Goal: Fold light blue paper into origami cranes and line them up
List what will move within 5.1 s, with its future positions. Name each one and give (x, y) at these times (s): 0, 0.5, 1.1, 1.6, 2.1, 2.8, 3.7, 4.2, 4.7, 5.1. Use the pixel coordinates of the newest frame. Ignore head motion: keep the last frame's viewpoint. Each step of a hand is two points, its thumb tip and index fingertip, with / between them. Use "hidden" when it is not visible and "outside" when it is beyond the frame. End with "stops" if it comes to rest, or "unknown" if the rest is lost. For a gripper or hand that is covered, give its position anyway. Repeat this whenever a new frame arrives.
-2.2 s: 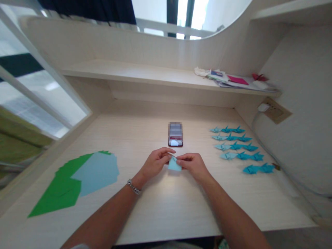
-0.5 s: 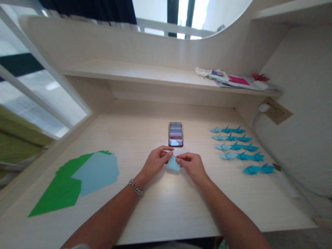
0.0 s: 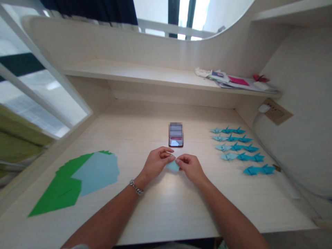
left hand: (175, 158)/(174, 153) (175, 158)/(175, 153) (175, 156)/(173, 152) (174, 155)/(173, 151) (173, 154)/(169, 149) stops

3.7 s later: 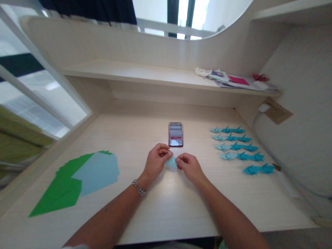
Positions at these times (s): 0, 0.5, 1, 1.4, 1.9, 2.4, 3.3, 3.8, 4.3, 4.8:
left hand: (174, 154)/(170, 150) (172, 153)/(167, 149) (175, 156)/(170, 151) (174, 155)/(169, 150) (173, 153)/(169, 148) (177, 160)/(174, 151) (179, 163)/(177, 155) (179, 160)/(177, 159) stops
right hand: (176, 160)/(176, 163) (176, 161)/(176, 163) (177, 161)/(178, 164) (176, 160)/(177, 164) (177, 161)/(177, 165) (179, 157)/(179, 160) (180, 155)/(181, 155) stops

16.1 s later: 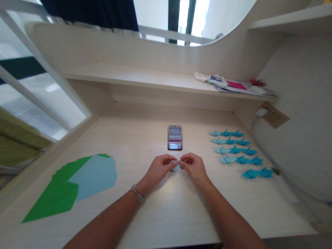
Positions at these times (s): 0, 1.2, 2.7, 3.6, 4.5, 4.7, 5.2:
folded light blue origami paper: (176, 167) (175, 166) (176, 167) (183, 168) (176, 159) stops
left hand: (178, 163)/(178, 162) (176, 162)/(174, 165) (174, 163)/(174, 167) (169, 170)/(172, 174) (175, 158)/(177, 157) (175, 157)/(176, 156) (177, 158)/(175, 160)
right hand: (178, 162)/(181, 160) (178, 161)/(178, 164) (186, 167)/(183, 168) (187, 162)/(189, 166) (172, 166)/(180, 159) (177, 160)/(180, 155) (181, 157)/(181, 156)

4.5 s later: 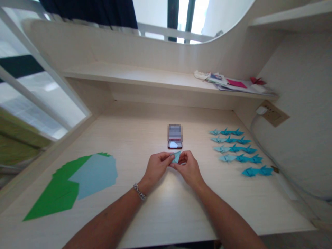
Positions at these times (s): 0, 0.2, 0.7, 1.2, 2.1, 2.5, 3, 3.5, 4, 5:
left hand: (175, 157)/(177, 156) (175, 156)/(176, 155) (177, 157)/(175, 158) (176, 156)/(175, 158) (174, 155)/(174, 157) (177, 159)/(176, 154) (175, 157)/(173, 151) (178, 162)/(178, 150) (177, 161)/(179, 153) (181, 163)/(180, 154)
right hand: (172, 165)/(180, 157) (177, 159)/(180, 153) (181, 155)/(181, 155) stops

